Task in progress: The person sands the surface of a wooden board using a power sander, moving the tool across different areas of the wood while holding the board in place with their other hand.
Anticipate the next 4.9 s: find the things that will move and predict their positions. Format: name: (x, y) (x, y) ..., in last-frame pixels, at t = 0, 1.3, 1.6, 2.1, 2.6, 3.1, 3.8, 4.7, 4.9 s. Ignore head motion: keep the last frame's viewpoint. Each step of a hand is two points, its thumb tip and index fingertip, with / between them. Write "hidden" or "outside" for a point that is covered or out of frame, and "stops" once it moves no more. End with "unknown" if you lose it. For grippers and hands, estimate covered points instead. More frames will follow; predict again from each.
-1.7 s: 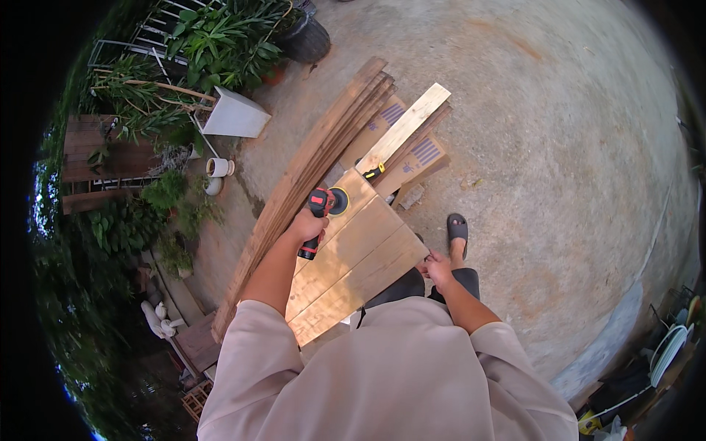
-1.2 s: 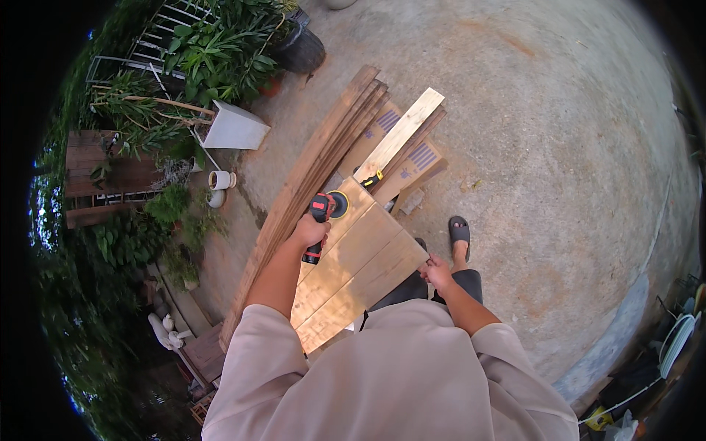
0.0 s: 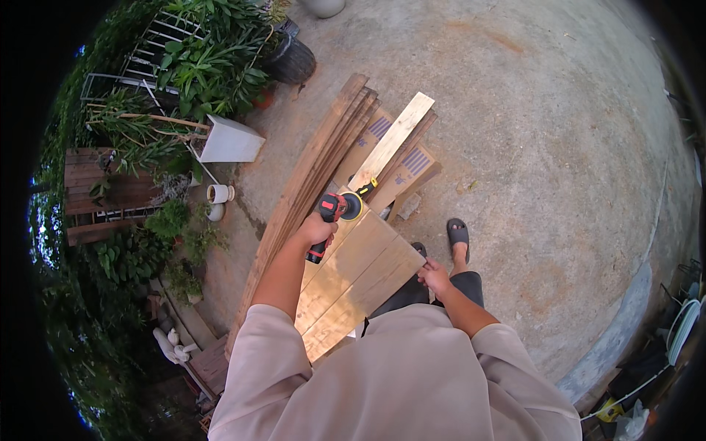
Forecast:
red and black cordless sander with yellow disc: (330, 211) (338, 221) (338, 223) (316, 251) (334, 232) (323, 243) (318, 257) (351, 232) (332, 235)
left hand: (334, 226)/(331, 227) (341, 237)/(337, 241) (342, 240)/(338, 245) (321, 267)/(319, 269) (339, 250)/(337, 252) (329, 260)/(328, 260) (325, 274)/(324, 274) (357, 248)/(355, 250) (340, 253)/(338, 253)

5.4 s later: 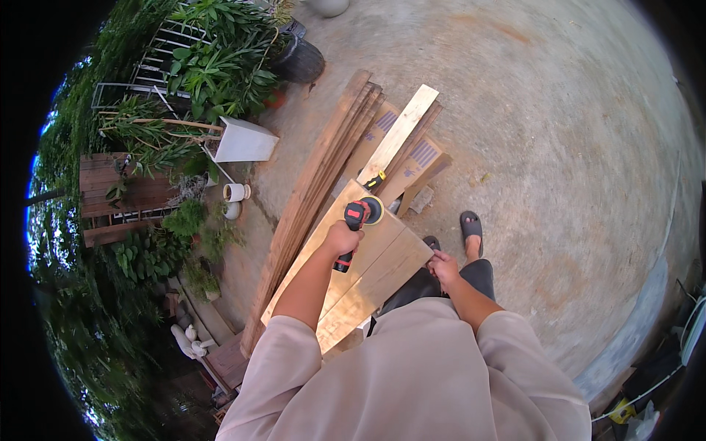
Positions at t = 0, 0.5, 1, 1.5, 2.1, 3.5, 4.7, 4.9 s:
red and black cordless sander with yellow disc: (354, 219) (379, 232) (379, 232) (372, 237) (385, 240) (368, 257) (347, 280) (339, 280)
left hand: (361, 236)/(357, 241) (375, 250)/(369, 250) (378, 249)/(369, 250) (371, 255)/(363, 255) (383, 259)/(374, 252) (370, 275)/(362, 271) (352, 297)/(346, 295) (345, 295)/(340, 297)

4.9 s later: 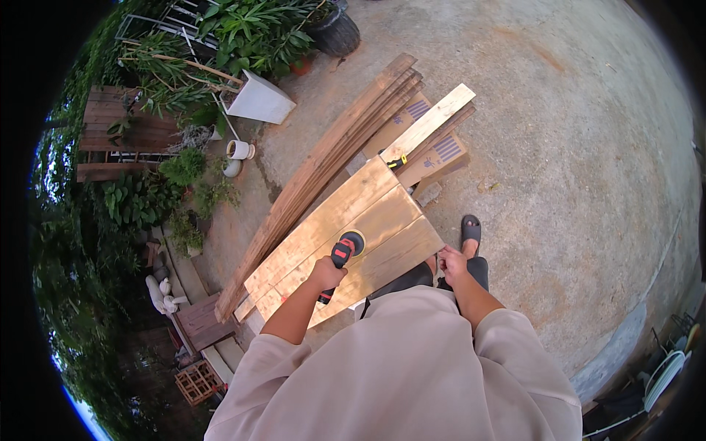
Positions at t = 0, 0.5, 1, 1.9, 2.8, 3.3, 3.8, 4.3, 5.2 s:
red and black cordless sander with yellow disc: (341, 255) (331, 239) (338, 259) (346, 262) (361, 245) (355, 256) (344, 266) (357, 256) (388, 218)
left hand: (345, 271)/(338, 273) (337, 254)/(334, 255) (341, 275)/(334, 278) (348, 278)/(343, 281) (363, 263)/(354, 261) (354, 273)/(345, 269) (345, 283)/(338, 282) (357, 273)/(349, 273) (387, 237)/(378, 239)

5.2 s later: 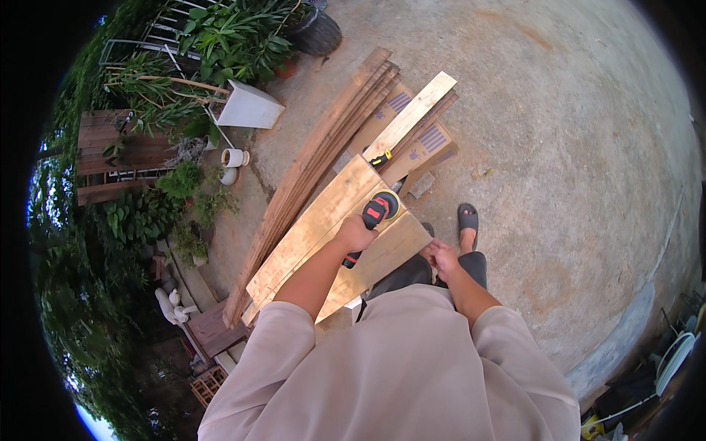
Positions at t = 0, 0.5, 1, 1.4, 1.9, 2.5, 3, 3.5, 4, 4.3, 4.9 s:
red and black cordless sander with yellow disc: (374, 215) (330, 235) (329, 304) (355, 275) (416, 275) (531, 326) (539, 346) (528, 338) (529, 337) (530, 336) (498, 323)
orange air blow gun: (286, 308) (286, 308) (286, 308) (286, 308) (291, 305) (330, 345) (352, 354) (365, 342) (332, 328) (325, 300) (293, 298)
left hand: (374, 234)/(366, 238) (338, 249)/(334, 252) (343, 316)/(334, 314) (366, 300)/(349, 285) (310, 308)/(294, 304) (343, 339)/(343, 340) (362, 343)/(363, 347) (374, 330)/(374, 334) (347, 316)/(350, 319) (335, 294)/(338, 294) (305, 293)/(310, 294)
right hand: (428, 252)/(425, 239) (430, 249)/(427, 240) (468, 247)/(469, 240) (375, 301)/(371, 276) (410, 297)/(410, 275) (512, 337)/(523, 323) (518, 347)/(518, 349) (511, 346)/(511, 348) (511, 339)/(512, 340) (510, 335)/(513, 336) (486, 340)/(493, 329)

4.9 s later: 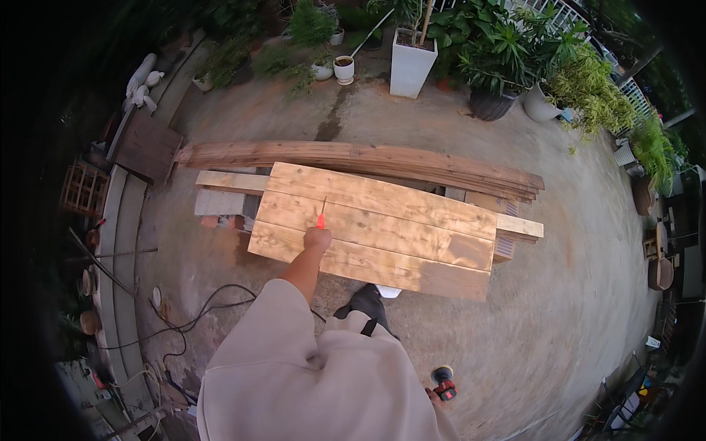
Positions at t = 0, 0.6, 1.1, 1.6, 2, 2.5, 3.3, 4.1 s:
red and black cordless sander with yellow disc: (445, 387) (453, 372) (459, 349) (455, 315) (413, 269) (392, 246) (379, 255) (315, 213)
orange air blow gun: (321, 226) (288, 216) (304, 228) stops
left hand: (325, 233)/(323, 237) (293, 224)/(285, 224) (309, 242)/(297, 226) (318, 257)/(307, 237) (410, 298)/(409, 281) (389, 268)/(383, 253) (379, 274)/(372, 261) (323, 230)/(317, 224)
right hand: (427, 394)/(433, 390) (436, 382)/(444, 376) (441, 362)/(449, 348) (435, 327)/(441, 317) (402, 286)/(404, 278) (470, 296)/(484, 294) (473, 278)/(468, 284) (389, 269)/(409, 236)

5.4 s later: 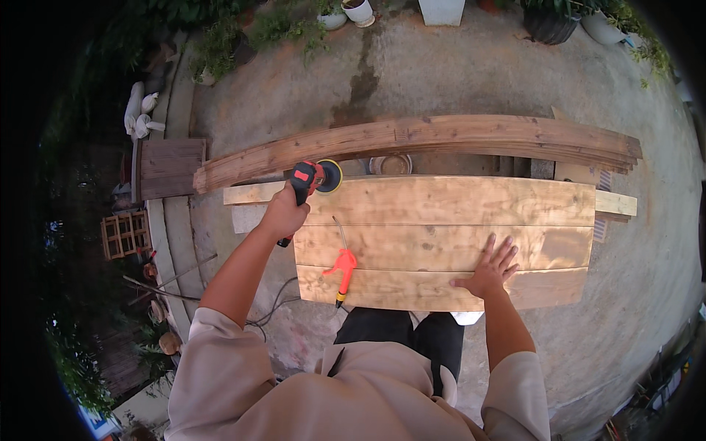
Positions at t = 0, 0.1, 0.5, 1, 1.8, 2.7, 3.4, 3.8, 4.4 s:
red and black cordless sander with yellow disc: (306, 182) (309, 187) (309, 181) (318, 178) (340, 177) (366, 178) (386, 175) (405, 178) (400, 177)
left hand: (305, 208)/(297, 194) (305, 209)/(298, 194) (306, 209)/(299, 190) (314, 204)/(308, 185) (330, 203)/(327, 178) (352, 201)/(348, 175) (370, 200)/(368, 174) (388, 198)/(389, 172) (383, 202)/(384, 175)

